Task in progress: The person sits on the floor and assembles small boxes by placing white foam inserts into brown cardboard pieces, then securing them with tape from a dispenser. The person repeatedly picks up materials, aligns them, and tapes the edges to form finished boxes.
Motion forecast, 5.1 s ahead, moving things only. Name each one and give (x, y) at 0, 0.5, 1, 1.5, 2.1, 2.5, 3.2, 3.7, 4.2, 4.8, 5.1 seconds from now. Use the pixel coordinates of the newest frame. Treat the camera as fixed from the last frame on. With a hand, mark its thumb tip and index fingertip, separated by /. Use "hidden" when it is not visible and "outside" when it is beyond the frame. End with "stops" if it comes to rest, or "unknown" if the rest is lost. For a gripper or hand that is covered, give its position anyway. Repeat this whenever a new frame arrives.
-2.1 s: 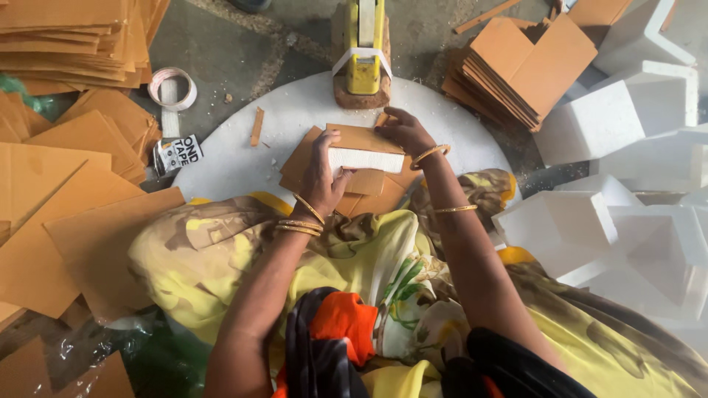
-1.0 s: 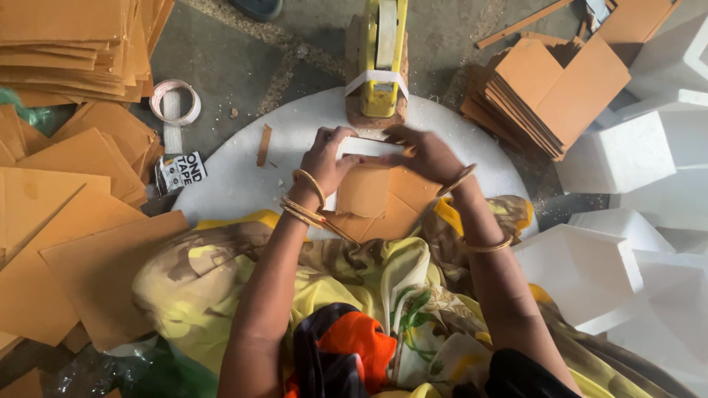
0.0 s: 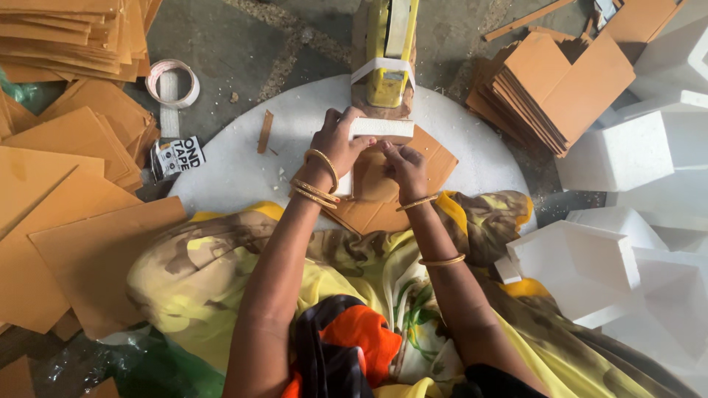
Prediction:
cardboard-covered foam corner: (374, 157) (375, 156) (373, 158) (378, 182) (367, 170) (368, 167) (370, 160) (375, 160) (372, 162) (382, 182) (377, 149)
left hand: (373, 139)/(361, 116) (371, 141)/(366, 114) (367, 142)/(366, 115) (366, 181)/(374, 158) (372, 167)/(349, 110) (366, 154)/(361, 133) (371, 140)/(362, 120) (368, 145)/(367, 123) (358, 147)/(365, 121) (358, 184)/(377, 168) (353, 160)/(350, 140)
right hand: (385, 145)/(384, 152) (424, 120)/(427, 103) (389, 104)/(405, 59) (395, 140)/(406, 108) (389, 154)/(393, 136) (412, 90)/(407, 89) (385, 158)/(383, 160) (384, 153)/(396, 155) (390, 106)/(406, 66) (389, 148)/(400, 112) (416, 160)/(403, 145)

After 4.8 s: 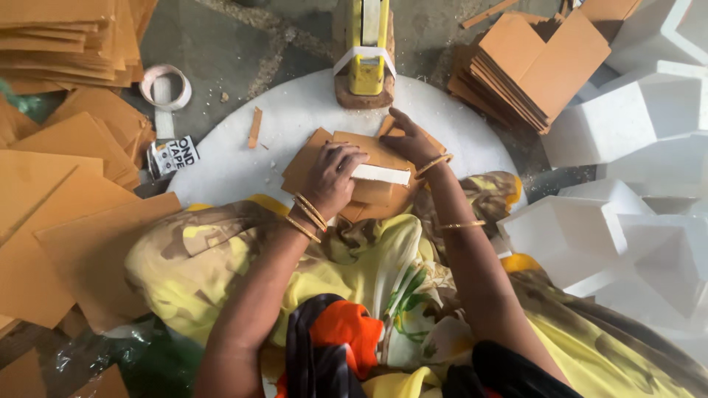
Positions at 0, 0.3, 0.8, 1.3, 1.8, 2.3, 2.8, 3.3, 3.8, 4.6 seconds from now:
cardboard-covered foam corner: (372, 171) (363, 137) (374, 143) (363, 159) (371, 152) (385, 149) (387, 148) (385, 149) (393, 181) (392, 184)
left hand: (347, 173)/(364, 155) (340, 149)/(334, 128) (337, 132)/(325, 126) (340, 141)/(333, 128) (356, 132)/(349, 120) (379, 127)/(364, 110) (378, 142)/(365, 106) (373, 143)/(364, 110) (387, 184)/(374, 133) (371, 218)/(369, 140)
right hand: (378, 139)/(387, 104) (402, 146)/(391, 134) (370, 187)/(361, 152) (388, 60)/(388, 61) (384, 130)/(379, 131) (379, 147)/(385, 113) (392, 97)/(406, 61) (375, 91)/(385, 45) (392, 130)/(402, 79) (398, 150)/(416, 114)

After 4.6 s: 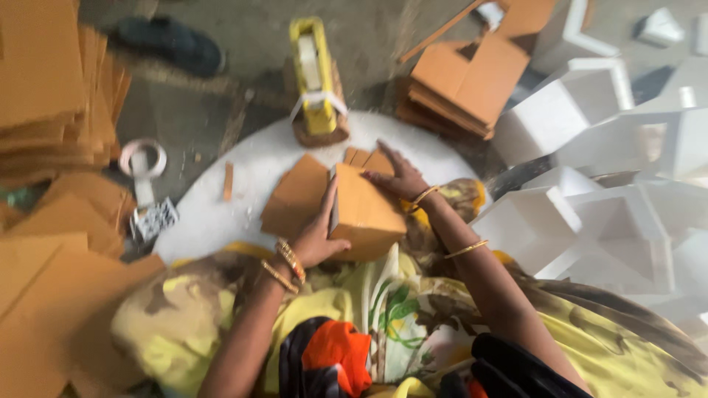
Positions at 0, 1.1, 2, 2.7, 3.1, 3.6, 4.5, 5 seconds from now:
white foam corner piece: (528, 232) (528, 232) (528, 232) (492, 159) (463, 145) (346, 191) (348, 197) (341, 207)
notched brown cardboard piece: (301, 199) (301, 199) (301, 199) (350, 200) (346, 202) (314, 186) (363, 162) (354, 162)
left hand: (350, 246)/(333, 173) (311, 220)/(298, 182) (311, 217)/(297, 185) (308, 221)/(293, 182) (302, 200)/(286, 188) (292, 181)/(277, 179) (331, 191)/(322, 189) (321, 213)/(311, 181)
right hand: (365, 178)/(376, 144) (494, 101)/(534, 69) (545, 111)/(595, 99) (520, 135)/(542, 126) (480, 150)/(500, 137) (341, 194)/(358, 173) (322, 237)/(349, 188) (377, 169)/(378, 161)

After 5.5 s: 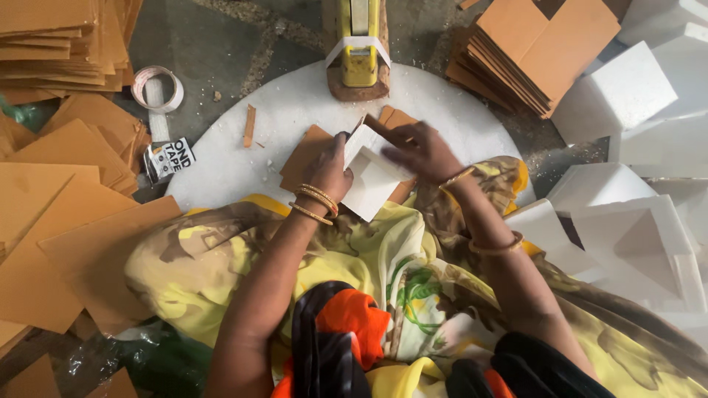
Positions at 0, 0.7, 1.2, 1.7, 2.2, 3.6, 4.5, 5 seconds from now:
white foam corner piece: (374, 169) (367, 170) (366, 168) (369, 130) (376, 138) (353, 137) (357, 132) (362, 129)
notched brown cardboard piece: (382, 129) (380, 135) (381, 134) (374, 114) (384, 120) (358, 111) (359, 108) (368, 102)
notched brown cardboard piece: (548, 39) (548, 39) (553, 21) (376, 168) (374, 168) (361, 164) (361, 160) (364, 155)
left hand: (347, 171)/(343, 137) (364, 154)/(352, 117) (365, 152)/(352, 116) (374, 141)/(352, 96) (377, 135)/(351, 101) (352, 136)/(331, 112) (359, 131)/(337, 111) (360, 130)/(338, 105)
right hand: (391, 148)/(396, 131) (461, 78)/(477, 40) (507, 73)/outside (355, 214)/(360, 163) (351, 198)/(362, 156) (337, 196)/(342, 150) (379, 90)/(377, 97) (372, 126)/(375, 135)

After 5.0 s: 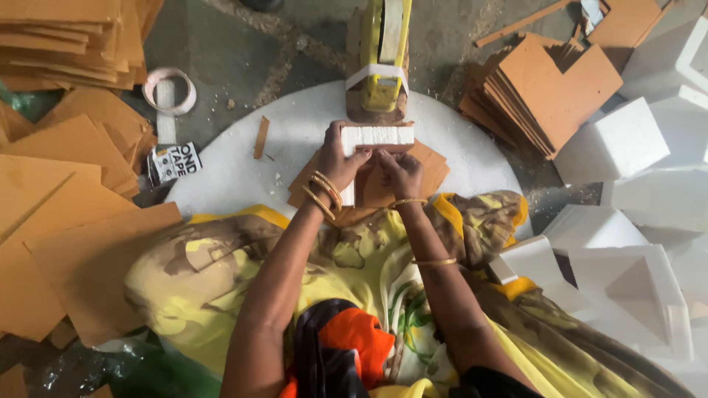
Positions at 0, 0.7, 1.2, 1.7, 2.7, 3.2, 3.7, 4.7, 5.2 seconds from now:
white foam corner piece: (368, 148) (368, 148) (374, 162) (376, 182) (364, 153) (371, 152) (371, 154) (372, 143) (374, 144)
notched brown cardboard piece: (378, 124) (374, 125) (379, 144) (374, 156) (365, 118) (372, 129) (378, 139) (379, 124) (385, 136)
notched brown cardboard piece: (374, 177) (377, 176) (379, 190) (380, 203) (375, 176) (372, 185) (371, 186) (375, 175) (377, 176)
left hand: (368, 150)/(349, 124) (367, 146)/(349, 124) (370, 165)/(359, 138) (367, 187)/(359, 157) (345, 172)/(326, 145) (364, 155)/(351, 123) (355, 158)/(356, 134) (366, 144)/(355, 123) (365, 148)/(354, 127)
right hand: (380, 147)/(382, 157) (390, 103)/(404, 67) (392, 128)/(399, 81) (390, 152)/(397, 115) (400, 166)/(405, 150) (386, 161)/(389, 144) (398, 101)/(398, 96) (378, 150)/(395, 150) (394, 105)/(405, 73)

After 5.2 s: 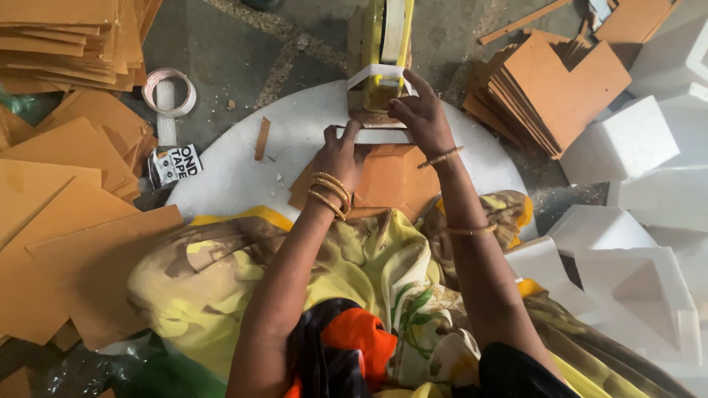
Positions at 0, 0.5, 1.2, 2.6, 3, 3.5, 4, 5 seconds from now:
white foam corner piece: (376, 144) (383, 160) (378, 183) (365, 154) (368, 146) (371, 146) (371, 147) (383, 200)
notched brown cardboard piece: (388, 136) (394, 147) (375, 161) hidden hidden hidden hidden (376, 169)
notched brown cardboard piece: (379, 177) (384, 190) (380, 205) (367, 184) (370, 179) (370, 179) (370, 180) (378, 217)
left hand: (367, 148)/(356, 127) (373, 166)/(372, 144) (360, 190)/(365, 164) (362, 155)/(353, 134) (369, 148)/(356, 126) (367, 149)/(357, 126) (363, 150)/(356, 129) (358, 201)/(370, 183)
right hand: (397, 104)/(408, 72) (396, 127)/(403, 90) (385, 150)/(408, 113) (397, 61)/(393, 70) (386, 164)/(385, 163) (374, 151)/(386, 161) (400, 107)/(412, 74) (385, 167)/(410, 113)

